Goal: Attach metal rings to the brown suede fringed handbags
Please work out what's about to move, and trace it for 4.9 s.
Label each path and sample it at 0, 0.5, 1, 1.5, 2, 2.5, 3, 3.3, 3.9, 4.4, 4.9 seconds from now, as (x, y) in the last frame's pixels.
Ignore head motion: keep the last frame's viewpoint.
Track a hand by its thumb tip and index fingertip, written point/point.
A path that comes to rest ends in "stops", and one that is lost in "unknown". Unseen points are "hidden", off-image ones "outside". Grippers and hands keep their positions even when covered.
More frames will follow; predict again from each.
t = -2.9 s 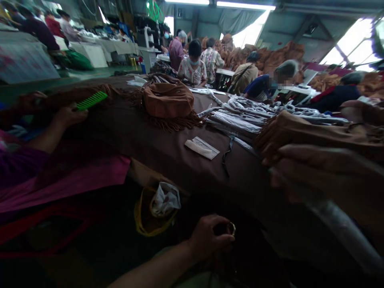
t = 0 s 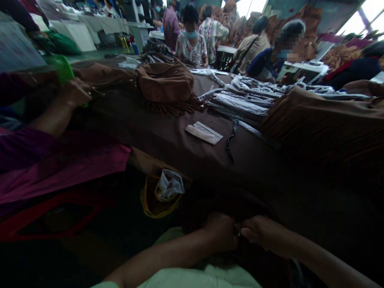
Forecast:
brown suede fringed handbag: (246, 248) (243, 249) (244, 255) (241, 255) (242, 258) (240, 253) (239, 253) (241, 256) (243, 258) (245, 259) (246, 256)
plastic-wrapped bag strap: (296, 270) (288, 277) (299, 284) (289, 282) (290, 287) (292, 287) (290, 284) (289, 282) (294, 283) (290, 259) (289, 260)
gold metal ring: (237, 230) (235, 229) (240, 239) (236, 233) (237, 236) (234, 227) (231, 225) (236, 230) (236, 230) (233, 225) (233, 221)
left hand: (236, 237)/(233, 233) (235, 239)/(231, 236) (237, 245)/(232, 242) (235, 240)/(231, 238) (237, 240)/(231, 236) (236, 235)/(230, 231) (237, 234)/(230, 233) (236, 236)/(232, 227) (235, 238)/(230, 234) (236, 236)/(233, 222) (236, 233)/(234, 222)
right hand: (239, 232)/(251, 243) (238, 234)/(246, 247) (240, 245)/(251, 255) (239, 237)/(246, 254) (237, 237)/(247, 254) (236, 235)/(247, 253) (233, 232)/(240, 247) (242, 233)/(251, 253) (237, 237)/(249, 252) (235, 232)/(250, 246) (236, 229)/(248, 241)

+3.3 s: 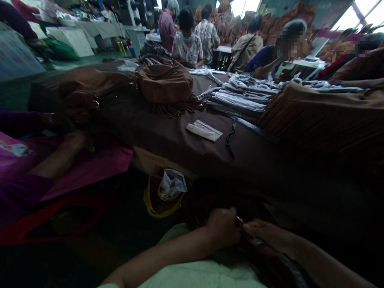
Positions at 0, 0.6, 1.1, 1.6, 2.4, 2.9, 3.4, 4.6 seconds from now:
brown suede fringed handbag: (245, 246) (247, 248) (249, 248) (250, 246) (251, 239) (249, 228) (247, 239) (259, 248)
plastic-wrapped bag strap: (291, 266) (296, 267) (291, 244) (291, 245) (241, 201) (250, 189) (246, 194) (278, 211)
gold metal ring: (239, 222) (239, 223) (236, 217) (235, 214) hidden hidden hidden hidden
left hand: (239, 228)/(235, 220) (239, 230)/(233, 226) (239, 228)/(236, 214) (239, 225)/(237, 215) (245, 208)/(236, 205) (225, 189)/(217, 192) (231, 204)/(225, 177) (288, 231)/(276, 223)
right hand: (244, 224)/(254, 243) (240, 227)/(252, 242) (238, 222)/(253, 235) (239, 219)/(251, 231) (242, 203)/(243, 202) (275, 214)/(273, 213) (267, 215)/(268, 212) (288, 210)/(278, 206)

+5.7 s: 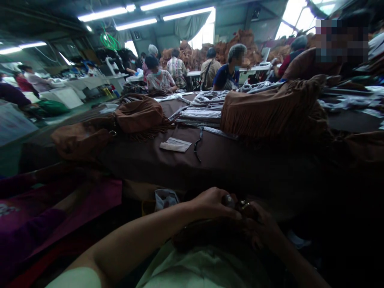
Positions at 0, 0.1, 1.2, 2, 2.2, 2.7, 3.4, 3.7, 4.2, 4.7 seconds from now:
brown suede fringed handbag: (216, 234) (215, 231) (204, 226) (203, 226) (203, 225) (203, 224) (204, 226) stops
plastic-wrapped bag strap: (228, 200) (226, 193) (221, 187) (223, 186) (222, 186) (221, 186) (169, 193) (168, 194) (169, 194) (162, 201)
gold metal ring: (245, 206) (243, 204) (231, 194) (229, 193) (228, 194) (227, 195) (226, 196) (224, 199) (222, 203) (222, 204)
left hand: (242, 219)/(235, 207) (240, 212)/(236, 198) (229, 198)/(225, 184) (231, 196)/(222, 194) (232, 195)/(221, 195) (231, 195)/(221, 196) (222, 205)/(219, 204) (219, 206)/(216, 204) (216, 208)/(212, 208) (218, 202)/(214, 205)
right hand: (244, 217)/(244, 213) (242, 216)/(242, 213) (230, 200)/(229, 195) (225, 199)/(227, 192) (225, 199)/(227, 192) (227, 199)/(227, 192) (226, 201)/(225, 193) (225, 203)/(223, 195) (226, 208)/(219, 202) (223, 210)/(221, 198)

